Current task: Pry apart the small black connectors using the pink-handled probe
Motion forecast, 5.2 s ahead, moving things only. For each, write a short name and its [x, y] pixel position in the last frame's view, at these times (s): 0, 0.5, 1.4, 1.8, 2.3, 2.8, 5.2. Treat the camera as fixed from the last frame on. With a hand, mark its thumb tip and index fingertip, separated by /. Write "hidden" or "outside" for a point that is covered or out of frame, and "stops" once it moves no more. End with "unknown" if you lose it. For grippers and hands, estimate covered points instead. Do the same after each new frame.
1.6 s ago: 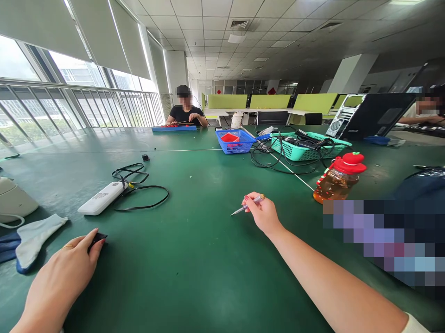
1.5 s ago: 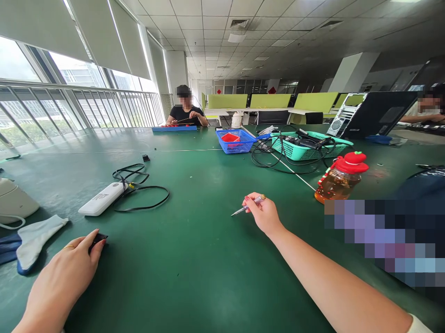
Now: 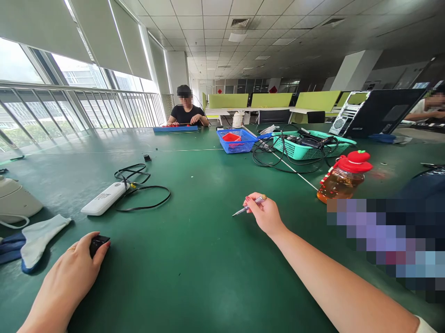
pink-handled probe: [249, 206] [249, 208] [248, 207] [249, 208] [248, 208] [248, 208] [231, 232]
black connector housing: [99, 244] [97, 246] [97, 247] [102, 243] [102, 246] [103, 248] [205, 211]
left hand: [107, 238]/[96, 236] [108, 240]/[102, 233] [110, 239]/[103, 232] [108, 242]/[105, 227] [110, 245]/[107, 231] [109, 242]/[107, 235] [203, 212]/[214, 205]
right hand: [246, 196]/[245, 207] [245, 197]/[245, 207] [245, 197]/[245, 207] [245, 198]/[245, 208] [245, 198]/[244, 208] [246, 198]/[244, 208] [236, 250]/[219, 246]

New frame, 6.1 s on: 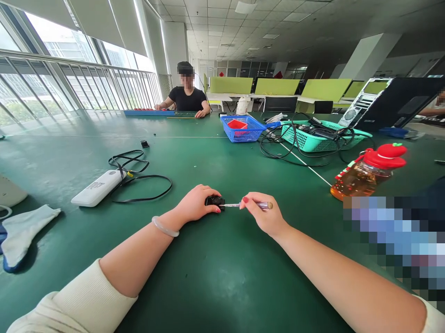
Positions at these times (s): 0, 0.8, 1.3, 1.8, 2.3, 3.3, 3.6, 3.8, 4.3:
pink-handled probe: [246, 205] [233, 230] [235, 227] stops
right hand: [244, 197]/[242, 212] [223, 232]/[233, 234] [225, 228]/[233, 232] [224, 229]/[233, 232] [224, 227]/[232, 231] [224, 230]/[230, 233] [224, 228]/[231, 232] stops

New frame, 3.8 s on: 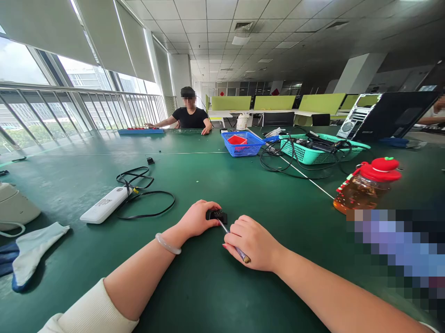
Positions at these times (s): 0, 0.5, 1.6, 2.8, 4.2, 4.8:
pink-handled probe: [234, 242] [234, 243] [236, 239] [243, 212] [246, 214] [244, 221]
small black connector insert: hidden hidden hidden [219, 210] [225, 202] [225, 202]
right hand: [226, 242]/[232, 248] [226, 242]/[233, 247] [229, 237]/[232, 243] [239, 211]/[239, 213] [242, 215]/[241, 219] [239, 220]/[238, 226]

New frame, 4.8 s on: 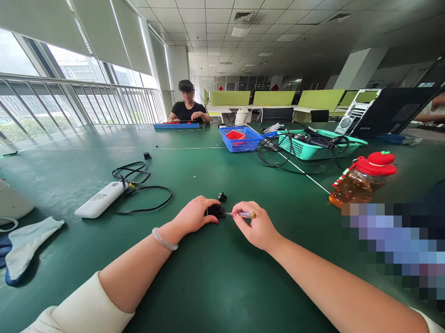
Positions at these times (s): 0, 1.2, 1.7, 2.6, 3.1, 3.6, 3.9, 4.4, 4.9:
pink-handled probe: [240, 215] [239, 219] [240, 215] [241, 201] [238, 203] [234, 208] [234, 209] [235, 210] [250, 208]
small black connector insert: [222, 197] [222, 197] [222, 197] [222, 197] [222, 197] [215, 200] [216, 204] hidden hidden
left hand: [218, 220]/[220, 204] [221, 223]/[222, 206] [220, 221]/[222, 207] [206, 203]/[208, 205] [216, 212]/[215, 206] [217, 212]/[216, 193] [218, 213]/[219, 197] [219, 215]/[220, 201] [219, 213]/[220, 206]
right hand: [236, 213]/[234, 219] [235, 218]/[234, 224] [235, 212]/[235, 219] [239, 203]/[236, 202] [236, 206]/[232, 202] [232, 211]/[226, 207] [232, 212]/[226, 208] [234, 211]/[228, 210] [252, 197]/[249, 211]

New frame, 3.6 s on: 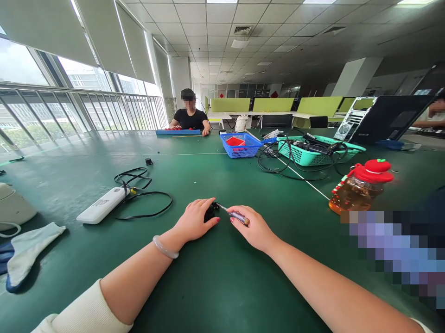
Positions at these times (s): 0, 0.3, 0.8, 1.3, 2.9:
pink-handled probe: [234, 215] [234, 215] [235, 216] [250, 215] [248, 218]
black connector housing: [210, 213] [212, 213] [211, 216] [213, 217] [94, 267]
left hand: [218, 219]/[216, 199] [219, 220]/[219, 203] [219, 221]/[220, 207] [219, 220]/[221, 212] [114, 262]/[119, 250]
right hand: [232, 218]/[227, 213] [232, 219]/[226, 214] [235, 217]/[229, 216] [252, 204]/[249, 218] [249, 205]/[248, 220]

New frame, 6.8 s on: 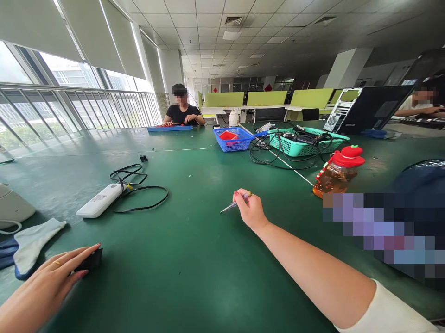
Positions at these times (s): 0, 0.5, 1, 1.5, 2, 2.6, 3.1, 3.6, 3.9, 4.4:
black connector housing: hidden hidden [90, 255] [94, 254] [107, 253] [123, 252] [213, 210] stops
right hand: [236, 192]/[236, 205] [236, 192]/[236, 205] [235, 193]/[236, 206] [235, 194]/[236, 206] [235, 193]/[236, 206] [235, 194]/[236, 207] [231, 201]/[233, 211] [231, 204]/[232, 212] stops

